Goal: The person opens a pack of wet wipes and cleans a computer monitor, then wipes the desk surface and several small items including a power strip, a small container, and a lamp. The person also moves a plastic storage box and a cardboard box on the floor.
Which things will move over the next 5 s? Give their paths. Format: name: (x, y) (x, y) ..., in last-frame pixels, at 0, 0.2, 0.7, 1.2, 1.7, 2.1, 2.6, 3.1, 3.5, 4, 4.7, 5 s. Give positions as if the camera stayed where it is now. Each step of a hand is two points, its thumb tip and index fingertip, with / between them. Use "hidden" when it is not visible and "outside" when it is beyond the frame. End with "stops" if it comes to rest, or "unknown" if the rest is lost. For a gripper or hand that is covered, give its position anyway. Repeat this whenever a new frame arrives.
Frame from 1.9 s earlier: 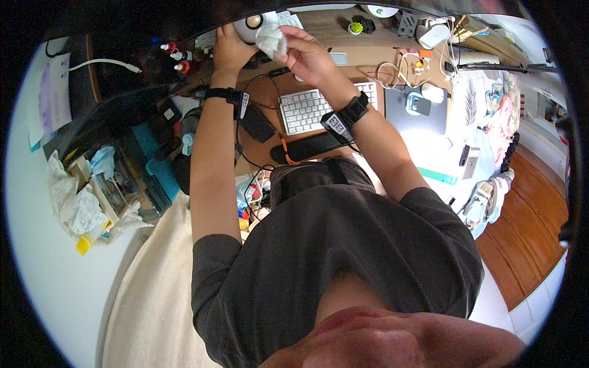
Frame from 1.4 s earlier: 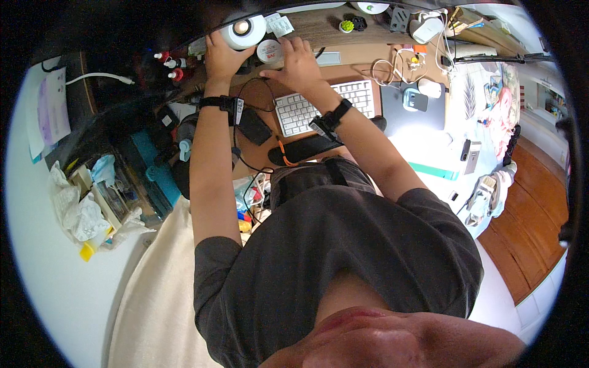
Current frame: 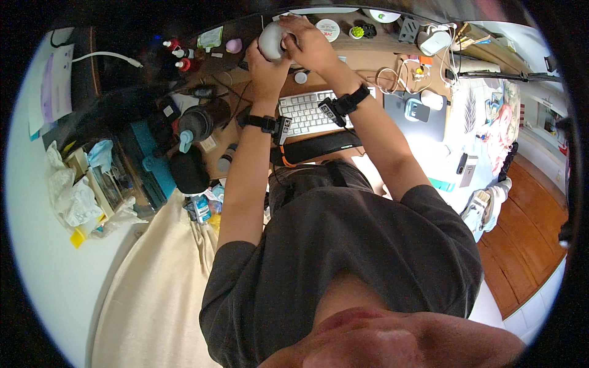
white spherical speaker: (273, 41) (269, 45) (272, 43) (277, 46) (288, 39) (284, 36) (278, 39) (263, 49) (279, 33) (279, 33) (288, 33) (284, 34)
crumpled white wet wipe: hidden hidden hidden (296, 56) (301, 60) (305, 63) (292, 25) hidden hidden hidden (295, 56) (313, 42)
left hand: (291, 52)/(260, 38) (288, 45)/(266, 35) (294, 50)/(263, 38) (286, 55)/(257, 47) (290, 49)/(262, 43) (289, 45)/(257, 41) (296, 49)/(257, 39) (298, 56)/(248, 40) (300, 55)/(247, 41) (277, 58)/(257, 36) (290, 34)/(263, 22) (283, 33)/(258, 23)
right hand: (287, 37)/(283, 25) (273, 48)/(264, 37) (278, 34)/(272, 25) (297, 35)/(294, 28) (299, 60)/(287, 57) (320, 64)/(313, 59) (297, 33)/(292, 20) (270, 43)/(256, 32) (278, 54)/(258, 47) (289, 66)/(281, 59) (316, 66)/(298, 60) (319, 61)/(310, 45)

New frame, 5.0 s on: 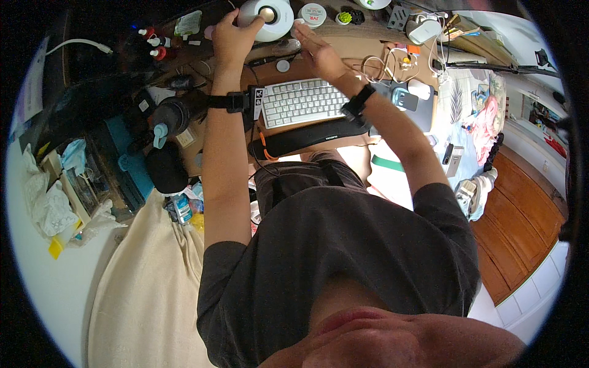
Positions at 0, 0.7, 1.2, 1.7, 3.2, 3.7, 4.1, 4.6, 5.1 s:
white spherical speaker: (267, 17) (270, 16) (244, 7) stops
crumpled white wet wipe: (297, 28) (274, 52) (307, 41) (377, 39) (362, 42) (369, 35) (387, 37) (389, 45) (405, 29)
small round black object: (356, 17) (356, 17) (356, 17) (356, 17) (356, 17) hidden hidden hidden (320, 13)
left hand: (266, 18)/(239, 9) (269, 19)/(241, 10) (237, 5)/(219, 2) (262, 21)/(236, 12) (350, 30)/(345, 13) (351, 27)/(342, 11) (353, 14)/outside (368, 11)/outside (377, 22)/(359, 12)
right hand: (303, 48)/(294, 31) (282, 47)/(280, 41) (321, 47)/(323, 40) (392, 46)/(388, 42) (368, 37)/(367, 34) (372, 36)/(373, 32) (390, 37)/(389, 34) (396, 42)/(399, 40) (414, 31)/(415, 30)

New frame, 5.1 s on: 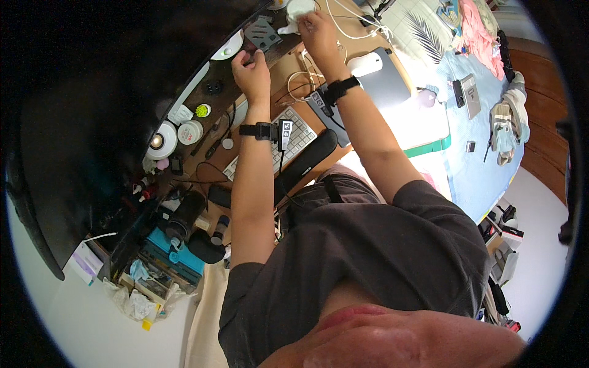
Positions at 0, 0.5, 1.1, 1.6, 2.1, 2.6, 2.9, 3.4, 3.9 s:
white spherical speaker with green light: (227, 47) (227, 47) (227, 47) (228, 49) (233, 60) (232, 68) (228, 63) (234, 73) (231, 72)
crumpled white wet wipe: (289, 29) (290, 35) (311, 24) (279, 35) (248, 49) (237, 59) (231, 56) (240, 49) (252, 85)
left hand: (259, 50)/(243, 52) (268, 42)/(263, 42) (238, 63)/(223, 66) (218, 61)/(214, 58) (237, 75)/(224, 66) (264, 78)/(216, 78) (254, 69)/(209, 70) (265, 72)/(213, 79) (239, 74)/(232, 75)
right hand: (299, 21)/(300, 18) (297, 34)/(301, 30) (308, 28)/(313, 29) (238, 32)/(243, 32) (255, 50)/(260, 50) (242, 54)/(241, 46) (240, 59)/(234, 44) (246, 49)/(240, 47) (257, 84)/(247, 66)

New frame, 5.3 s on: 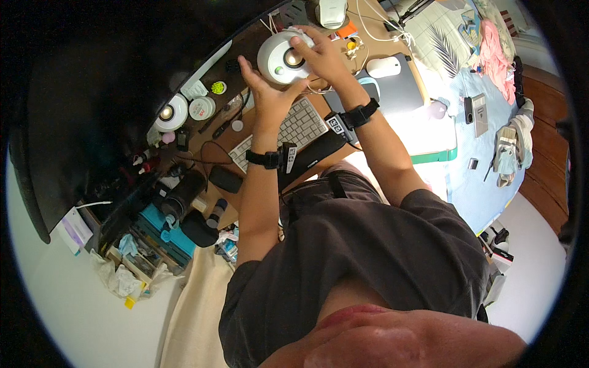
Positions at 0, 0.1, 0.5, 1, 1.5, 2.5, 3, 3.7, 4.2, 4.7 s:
white spherical speaker with green light: (284, 58) (287, 57) (284, 57) (288, 57) (286, 64) (258, 64) (262, 57) (264, 51) (270, 49) (256, 33)
crumpled white wet wipe: (303, 37) (307, 37) (302, 33) (265, 65) (305, 44) (283, 62) (289, 53) (284, 53) (289, 58) (280, 50)
left hand: (303, 77)/(251, 55) (296, 76)/(254, 58) (303, 71)/(261, 46) (302, 69)/(279, 48) (293, 70)/(266, 59) (251, 70)/(280, 56) (263, 64)/(286, 52) (273, 53)/(286, 47) (272, 62)/(275, 68) (261, 47)/(258, 53)
right hand: (290, 41)/(291, 30) (294, 41)/(293, 30) (305, 37)/(299, 29) (271, 76)/(268, 56) (312, 43)/(299, 34) (289, 63)/(283, 56) (290, 52)/(286, 47) (287, 59)/(288, 46) (293, 59)/(296, 50) (286, 51)/(288, 43)

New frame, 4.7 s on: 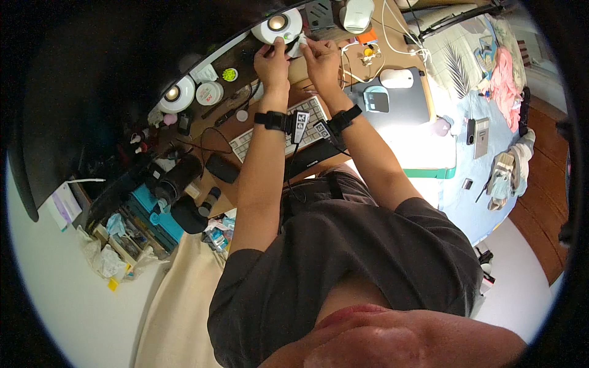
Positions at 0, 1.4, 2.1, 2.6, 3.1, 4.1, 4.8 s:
crumpled white wet wipe: (297, 46) hidden (296, 75) (213, 178) (210, 189) (202, 220) (224, 237)
left hand: (280, 39)/(275, 45) (233, 175)/(237, 174) (216, 188)/(219, 184) (220, 208)/(205, 201) (219, 196)/(207, 190) (215, 231)/(209, 227) (234, 242)/(206, 233)
right hand: (303, 47)/(307, 40) (299, 64)/(302, 54) (297, 77)/(304, 76) (222, 177)/(216, 175) (245, 174)/(238, 168) (203, 218)/(192, 215) (227, 238)/(214, 240)

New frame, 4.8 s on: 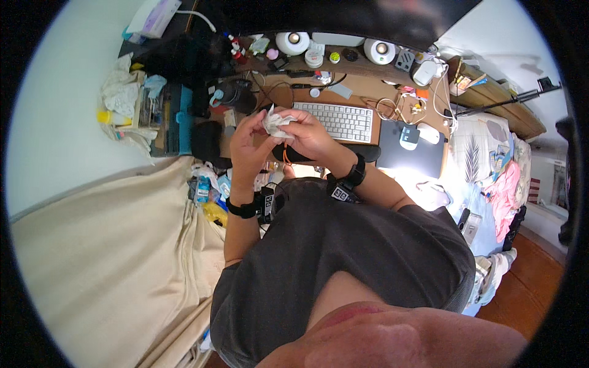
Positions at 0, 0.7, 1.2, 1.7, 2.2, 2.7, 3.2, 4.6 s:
crumpled white wet wipe: (278, 123) (297, 105) (286, 109) (322, 107) (316, 112) (302, 149) (301, 186) (300, 208)
left hand: (278, 137)/(265, 112) (288, 106)/(289, 104) (279, 110)/(281, 107) (315, 107)/(315, 105) (283, 116)/(285, 114) (234, 187)/(237, 186) (233, 225)/(234, 225) (293, 240)/(295, 244)
right hand: (281, 124)/(273, 116) (296, 110)/(293, 103) (290, 112)/(286, 105) (325, 119)/(326, 103) (314, 122)/(313, 113) (302, 154)/(299, 149) (299, 190)/(298, 187) (300, 210)/(300, 206)

